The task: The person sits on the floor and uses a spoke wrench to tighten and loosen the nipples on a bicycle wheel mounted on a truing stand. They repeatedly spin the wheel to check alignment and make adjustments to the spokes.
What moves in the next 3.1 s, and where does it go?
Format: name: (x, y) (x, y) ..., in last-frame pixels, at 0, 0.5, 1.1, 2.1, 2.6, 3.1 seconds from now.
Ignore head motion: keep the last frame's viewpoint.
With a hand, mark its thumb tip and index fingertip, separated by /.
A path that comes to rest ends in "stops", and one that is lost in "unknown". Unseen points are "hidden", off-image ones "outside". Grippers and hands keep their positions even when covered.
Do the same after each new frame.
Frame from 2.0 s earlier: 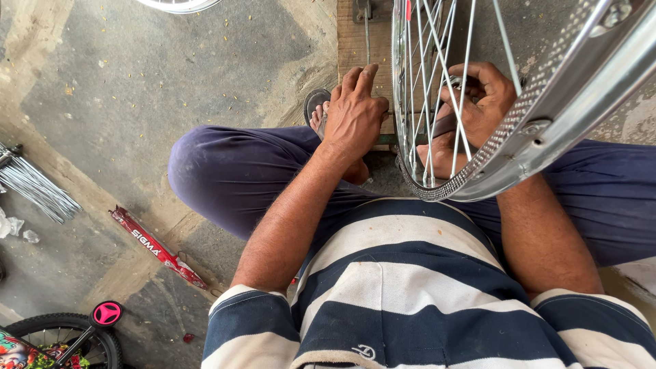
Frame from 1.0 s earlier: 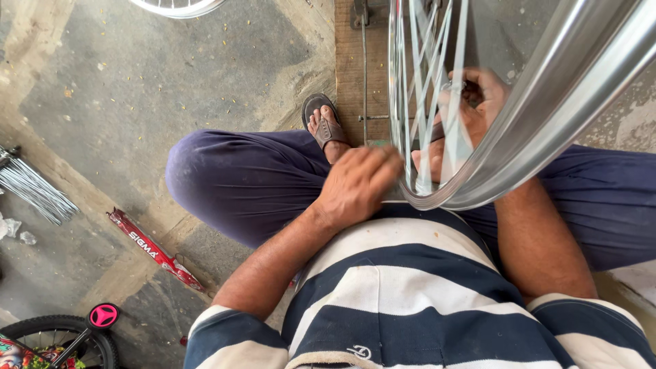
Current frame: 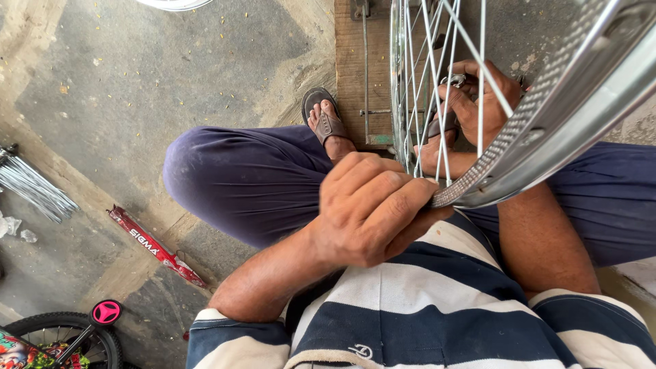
silver spoked bicycle wheel: (482, 67) (482, 66) (483, 68) (482, 66) (479, 53) outside
left hand: (433, 215)/(417, 190) (396, 171)/(399, 146) (397, 172)/(401, 148) (392, 166)/(395, 141) (392, 165)/(397, 141) (363, 103)/(358, 89)
right hand: (439, 88)/(456, 72) (441, 87)/(452, 78) (444, 87)/(455, 74) (443, 87)/(454, 73) (438, 79)/(445, 68) (403, 85)/(410, 75)

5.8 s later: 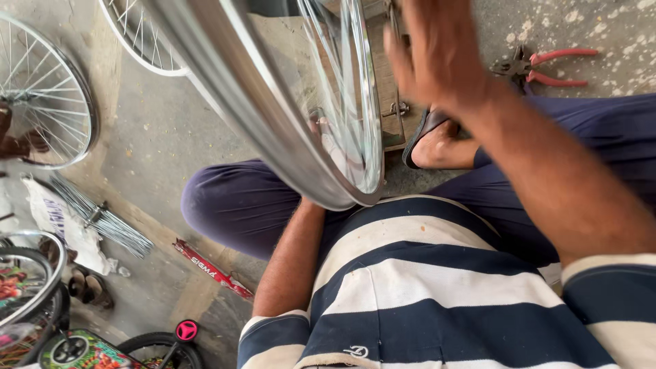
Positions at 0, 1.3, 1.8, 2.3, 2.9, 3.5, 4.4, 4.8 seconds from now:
left hand: (321, 128)/(316, 114) (315, 84)/(290, 62) (282, 12)/outside (287, 13)/outside (291, 9)/outside (284, 2)/outside outside outside

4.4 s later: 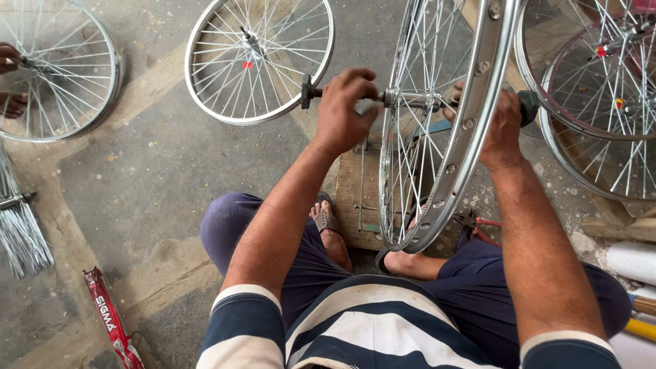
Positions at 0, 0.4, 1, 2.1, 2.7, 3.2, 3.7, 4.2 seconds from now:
silver spoked bicycle wheel: (425, 103) (426, 101) (406, 100) hidden (444, 180) (444, 180) (439, 176) (466, 63)
left hand: (379, 112)/(372, 83) (371, 97)/(368, 96) (374, 92)/(378, 79) (343, 186)/(355, 203) (345, 185)/(359, 200) (351, 171)/(364, 182) (391, 194)/(404, 170) (351, 189)/(361, 186)
right hand: (446, 108)/(461, 97) (443, 101)/(447, 100) (437, 103)/(440, 93) unknown

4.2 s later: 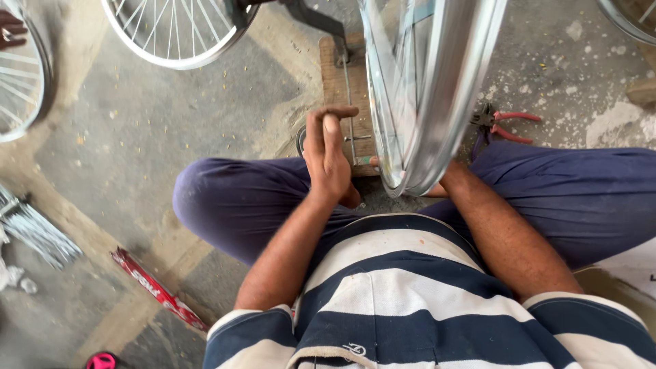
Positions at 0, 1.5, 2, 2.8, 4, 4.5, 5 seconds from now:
left hand: (330, 118)/(343, 111) outside outside (336, 112)/(346, 101) (344, 121)/(352, 126) (346, 123)/(353, 128) (354, 92)/(356, 89)
right hand: (384, 163)/(386, 126) outside outside outside unknown

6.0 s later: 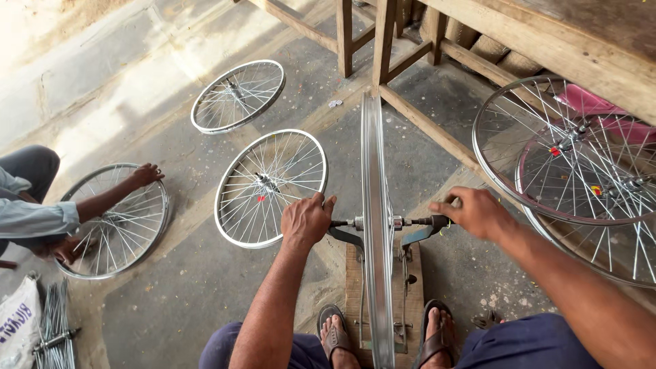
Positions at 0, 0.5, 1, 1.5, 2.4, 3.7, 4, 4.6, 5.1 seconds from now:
silver spoked bicycle wheel: (376, 222) (376, 222) (376, 222) (376, 222) (376, 222) (381, 237) (389, 241) stops
left hand: (333, 197)/(319, 208) (332, 198)/(321, 211) (331, 198)/(318, 211) (331, 198)/(318, 210) (329, 198)/(316, 211) (369, 194)/(377, 189) (371, 181)/(375, 191) stops
right hand: (434, 206)/(452, 206) (438, 215)/(452, 201) (437, 223)/(451, 202) (435, 234)/(449, 203) (433, 234)/(446, 201) (478, 229)/(466, 213) (481, 230)/(470, 210) (493, 225)/(473, 204) (495, 222)/(479, 209)

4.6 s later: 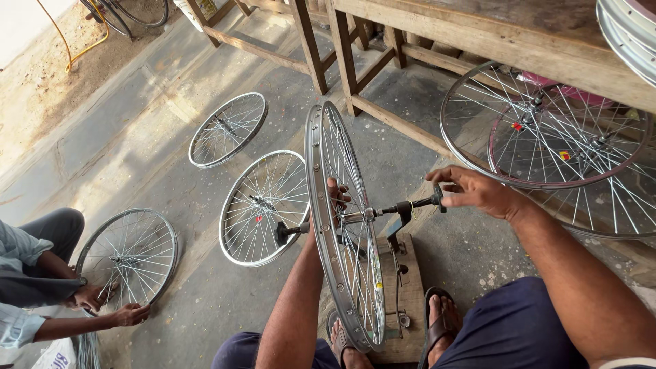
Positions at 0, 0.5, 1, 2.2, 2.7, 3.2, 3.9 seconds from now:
silver spoked bicycle wheel: (348, 218) (347, 218) (349, 219) (289, 266) (314, 287) (322, 279) (377, 220)
black truing stand screw knob: (439, 198) (439, 198) (440, 197) (429, 218) stops
left hand: (332, 177)/(343, 184) (332, 178)/(341, 183) (337, 189)/(346, 186) (191, 284)/(246, 279) (253, 285)/(270, 281) (272, 291)/(282, 281) (259, 298)/(252, 285)
right hand: (440, 193)/(429, 180) (444, 191)/(436, 184) (448, 194)/(438, 183) (355, 320)/(349, 265) (352, 322)/(370, 296) (352, 336)/(367, 285) (420, 291)/(435, 233)

